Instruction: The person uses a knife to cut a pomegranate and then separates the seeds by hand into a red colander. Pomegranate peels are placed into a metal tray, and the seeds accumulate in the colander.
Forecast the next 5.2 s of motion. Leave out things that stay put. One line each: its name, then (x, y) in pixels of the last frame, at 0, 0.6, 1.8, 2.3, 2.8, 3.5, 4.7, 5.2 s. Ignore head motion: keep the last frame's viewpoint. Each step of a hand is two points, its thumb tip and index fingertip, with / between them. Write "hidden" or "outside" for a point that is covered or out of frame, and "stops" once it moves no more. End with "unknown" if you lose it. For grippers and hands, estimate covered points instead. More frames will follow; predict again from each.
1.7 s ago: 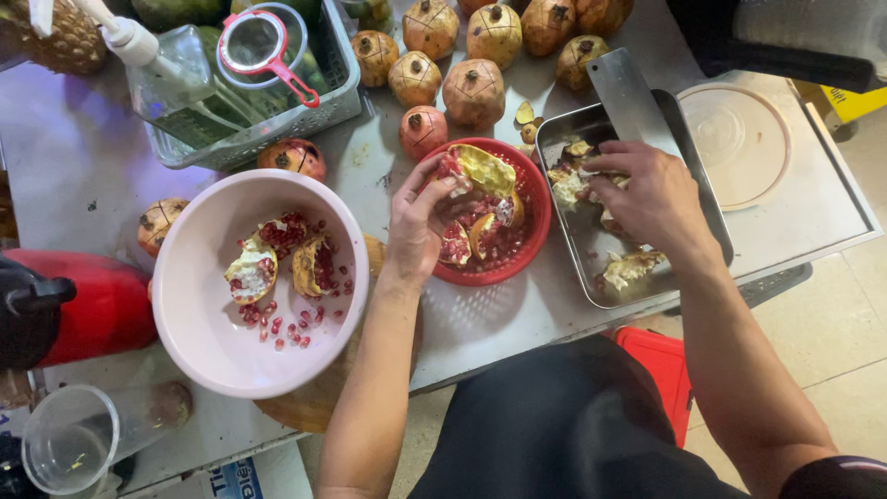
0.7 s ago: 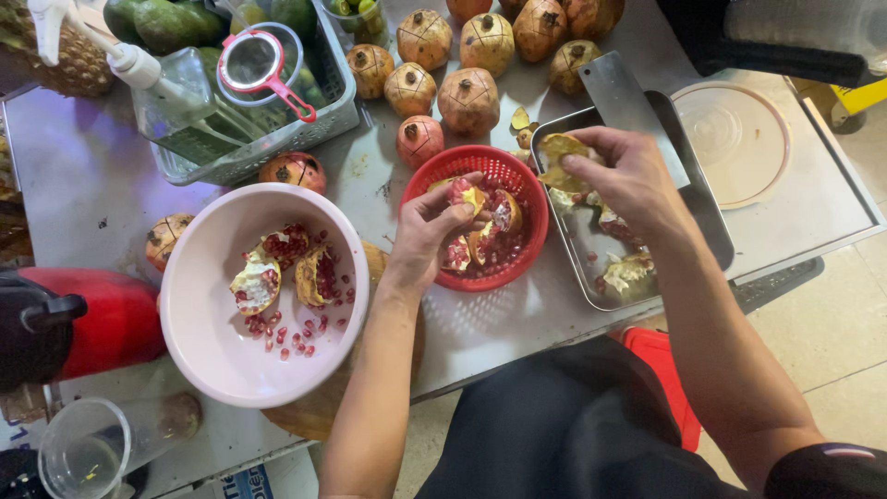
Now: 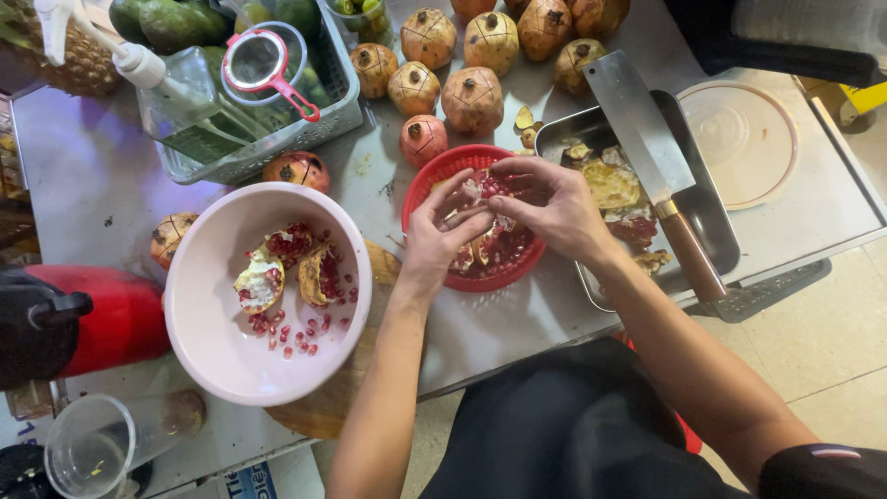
left hand: (486, 216)/(476, 171) (474, 201)/(472, 166) (473, 206)/(459, 174) (485, 206)/(479, 174) (471, 210)/(460, 177) (486, 212)/(482, 185) (471, 210)/(465, 184) (464, 215)/(462, 184)
right hand: (495, 202)/(494, 167) (495, 188)/(489, 182) (483, 199)/(474, 184) (496, 183)/(489, 187) (570, 161)/(558, 149) (515, 186)/(501, 179) (477, 198)/(471, 178) (491, 182)/(475, 175)

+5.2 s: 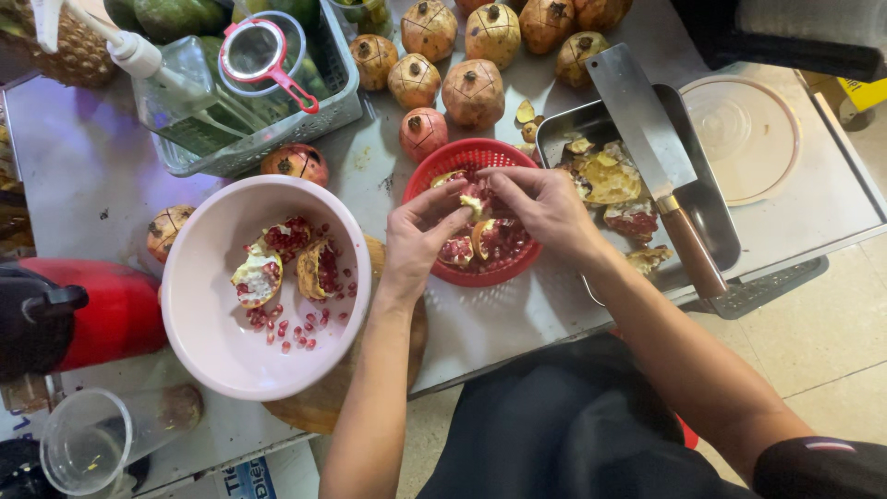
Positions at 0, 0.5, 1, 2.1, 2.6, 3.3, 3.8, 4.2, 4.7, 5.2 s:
left hand: (467, 213)/(465, 182) (466, 199)/(463, 179) (459, 194)/(458, 177) (447, 194)/(456, 179) (456, 194)/(460, 182) (459, 192)/(462, 177) (451, 190)/(462, 183) stops
right hand: (495, 180)/(479, 173) (481, 194)/(473, 173) (489, 184)/(475, 169) (482, 201)/(476, 185) (487, 200)/(479, 181) (490, 192)/(481, 194) (482, 206)/(476, 192) stops

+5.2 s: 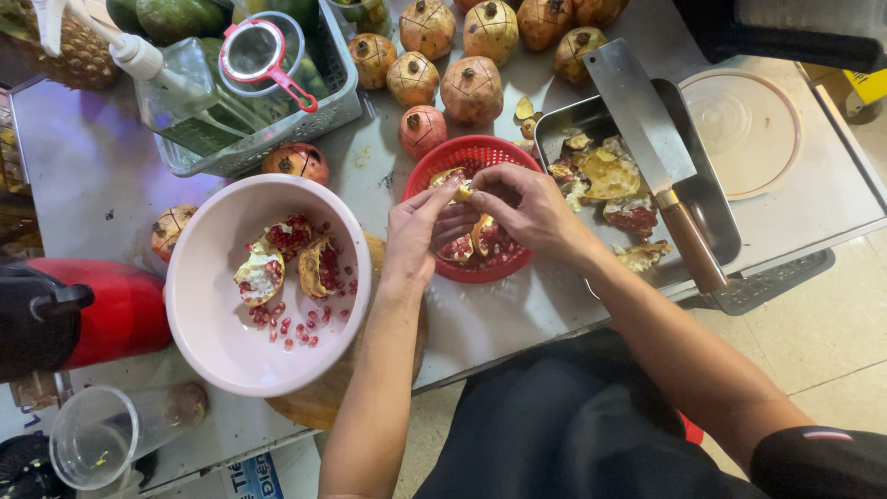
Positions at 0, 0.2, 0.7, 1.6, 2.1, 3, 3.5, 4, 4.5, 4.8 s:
small pomegranate segment: (463, 191) (464, 191) (466, 186) (470, 182) (472, 186) (472, 188) (472, 185) (477, 193) (447, 181) (476, 174)
left hand: (451, 184)/(462, 186) (448, 182)/(460, 186) (460, 188)/(467, 182) (465, 199)/(458, 168) (466, 200)/(466, 182) (470, 197)/(470, 181) (463, 195)/(466, 177) (463, 199)/(467, 181) (429, 180)/(431, 164) (463, 174)/(465, 160)
right hand: (476, 198)/(475, 186) (474, 210)/(476, 189) (475, 197)/(471, 186) (481, 192)/(474, 174) (482, 182)/(473, 167) (487, 173)/(477, 178) (487, 175)/(473, 172) (492, 176)/(475, 173) (504, 165)/(482, 157) (575, 141)/(553, 132)

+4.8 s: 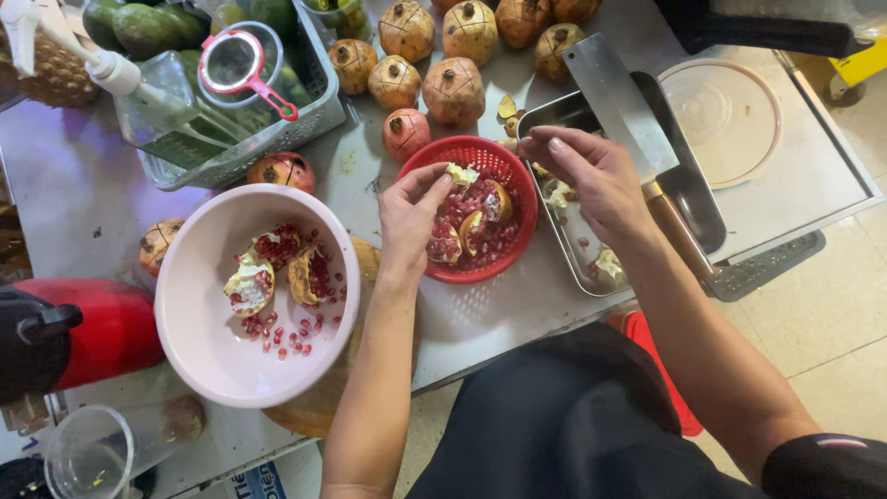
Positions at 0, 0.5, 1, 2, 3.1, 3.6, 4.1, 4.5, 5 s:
small pomegranate segment: (460, 176) (560, 140) hidden hidden hidden hidden hidden hidden hidden
pomegranate chunk with rind and pith: (615, 210) (615, 210) (615, 210) (632, 217) (634, 200) (604, 171) (621, 171) (645, 177) (666, 166)
cleaver with wooden handle: (633, 134) (633, 134) (633, 134) (644, 144) (656, 145) (649, 119) stops
left hand: (447, 177)/(448, 163) (556, 140)/(556, 120) (436, 186)/(442, 174) (643, 214)/(606, 182) (622, 199)/(629, 170) (577, 172)/(588, 151) (609, 186)/(604, 150) (624, 190)/(632, 169) (664, 196)/(655, 157)
right hand: (556, 140)/(534, 131) (612, 145)/(605, 125) (502, 226)/(482, 175) (671, 233)/(690, 173) (676, 178)/(669, 157) (657, 181)/(653, 164) (621, 186)/(632, 151) (655, 177)/(649, 160) (670, 174)/(671, 140)

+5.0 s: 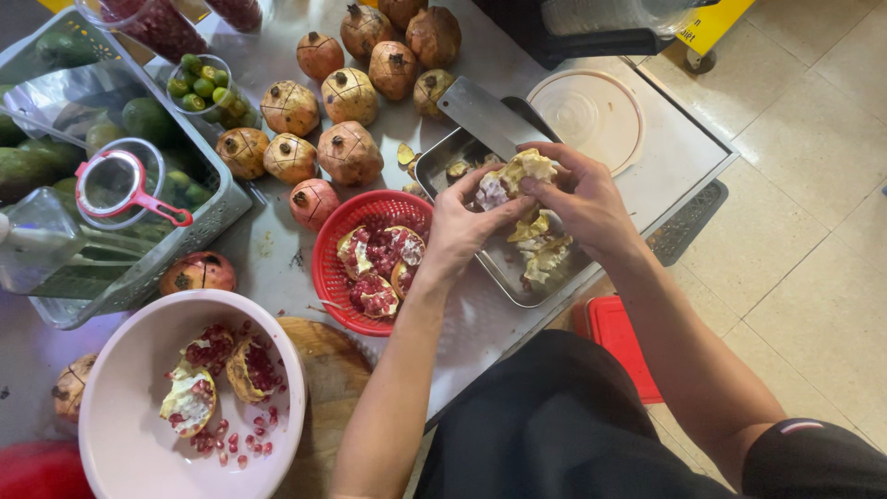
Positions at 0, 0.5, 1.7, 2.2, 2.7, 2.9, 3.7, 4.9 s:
pomegranate chunk with rind and pith: (516, 179) (508, 176) (523, 161) (476, 172) (471, 184) (476, 184) (487, 185) (507, 176)
left hand: (525, 204)/(512, 168) (502, 191)/(498, 166) (468, 188)/(500, 183) (326, 227)/(360, 206) (477, 205)/(465, 187) (481, 206)/(479, 189) (487, 216)/(491, 192) (434, 182)/(455, 191)
right hand: (526, 182)/(519, 150) (512, 208)/(536, 127) (543, 169)/(567, 101) (497, 183)/(511, 110) (492, 202)/(501, 133) (494, 205)/(508, 129) (503, 203)/(515, 104) (537, 183)/(528, 142)

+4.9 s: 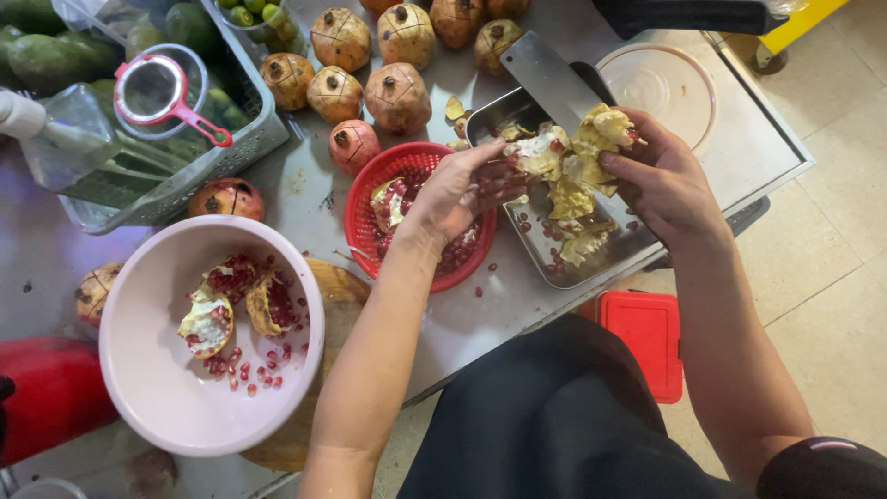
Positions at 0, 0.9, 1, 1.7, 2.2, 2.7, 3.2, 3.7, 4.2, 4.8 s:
pomegranate chunk with rind and pith: (575, 146) (555, 145) (559, 146) (525, 149) (532, 154) (546, 156) (554, 152) (550, 167) (548, 167) (543, 159)
left hand: (494, 140)/(512, 154) (493, 166)/(498, 162) (512, 159)/(527, 164) (523, 157)/(522, 151) (536, 170)/(533, 160) (548, 174)/(543, 149) (548, 187)/(552, 149) (552, 192)/(548, 164) (549, 186)/(549, 159) (542, 172)/(539, 149)
right hand: (605, 159)/(604, 113) (587, 153)/(573, 130) (587, 156)/(574, 131) (555, 171)/(558, 147) (561, 163)/(564, 144) (581, 164)/(566, 151) (590, 154)/(575, 156) (578, 144)/(562, 157) (581, 160)/(566, 153) (578, 170)/(564, 155)

